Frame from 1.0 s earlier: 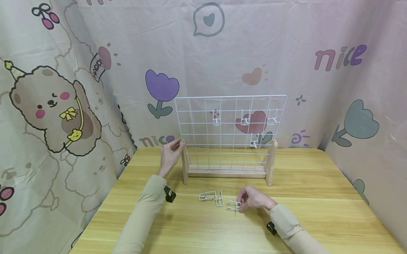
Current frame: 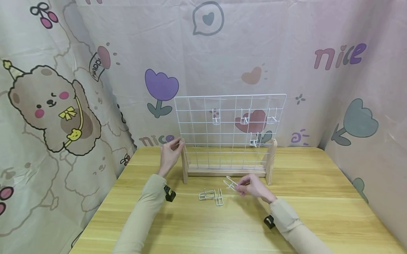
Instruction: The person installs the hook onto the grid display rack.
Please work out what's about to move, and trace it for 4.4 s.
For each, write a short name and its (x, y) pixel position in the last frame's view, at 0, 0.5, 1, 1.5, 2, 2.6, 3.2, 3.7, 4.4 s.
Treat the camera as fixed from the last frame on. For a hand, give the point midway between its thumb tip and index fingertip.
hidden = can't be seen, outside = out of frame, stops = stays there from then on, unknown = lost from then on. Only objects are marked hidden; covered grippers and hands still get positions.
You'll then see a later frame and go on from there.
white wire hook: (231, 184) (229, 168) (226, 153) (227, 142) (228, 138) (227, 139) stops
right hand: (233, 192) (228, 175) (224, 160) (223, 149) (223, 144) (223, 145) (223, 148) (224, 150) (221, 159)

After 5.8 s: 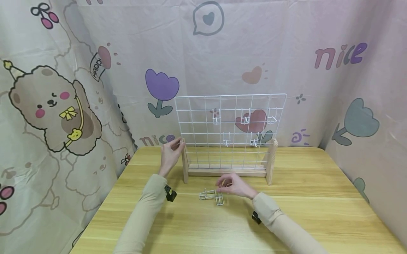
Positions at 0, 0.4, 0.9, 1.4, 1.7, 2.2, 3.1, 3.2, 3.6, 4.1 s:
white wire hook: (219, 198) (219, 197) (223, 191) (223, 189) (223, 189) (223, 189) (221, 187) (221, 187) (221, 189) (220, 190)
right hand: (213, 191) (215, 192) (219, 186) (220, 191) (221, 194) stops

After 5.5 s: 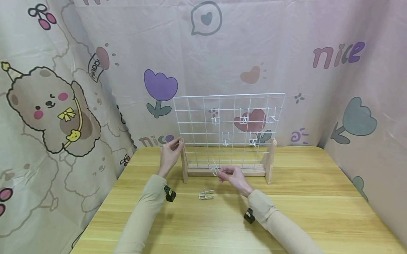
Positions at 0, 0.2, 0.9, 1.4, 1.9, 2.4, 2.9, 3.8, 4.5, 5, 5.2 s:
white wire hook: (214, 169) (212, 166) (207, 157) (205, 150) (200, 144) (200, 137) stops
right hand: (214, 176) (212, 174) (207, 166) (202, 158) (197, 151) (197, 144) (198, 145) (199, 147) (199, 159) (196, 189) (199, 192)

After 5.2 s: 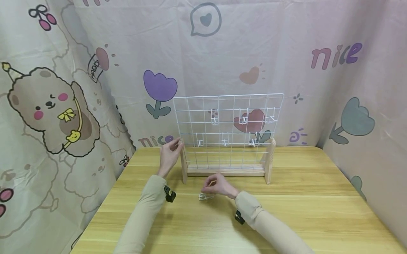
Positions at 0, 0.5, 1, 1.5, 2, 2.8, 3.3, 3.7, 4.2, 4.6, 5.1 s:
white wire hook: (206, 195) (216, 196) (225, 194) (231, 192) (230, 191) (229, 192) (230, 192) (230, 191) (232, 185) (234, 178) (235, 171)
right hand: (199, 192) (211, 193) (224, 187) (227, 185) (228, 192) (229, 196) (230, 199) (231, 199) (231, 193) (232, 185) (232, 178)

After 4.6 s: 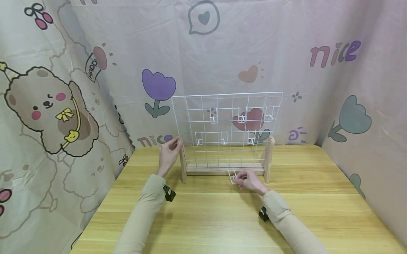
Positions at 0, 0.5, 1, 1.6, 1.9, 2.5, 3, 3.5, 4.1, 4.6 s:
white wire hook: (233, 176) (235, 169) (237, 163) (239, 155) stops
right hand: (231, 184) (232, 177) (234, 169) (235, 161) (235, 160) (235, 160) (235, 162) stops

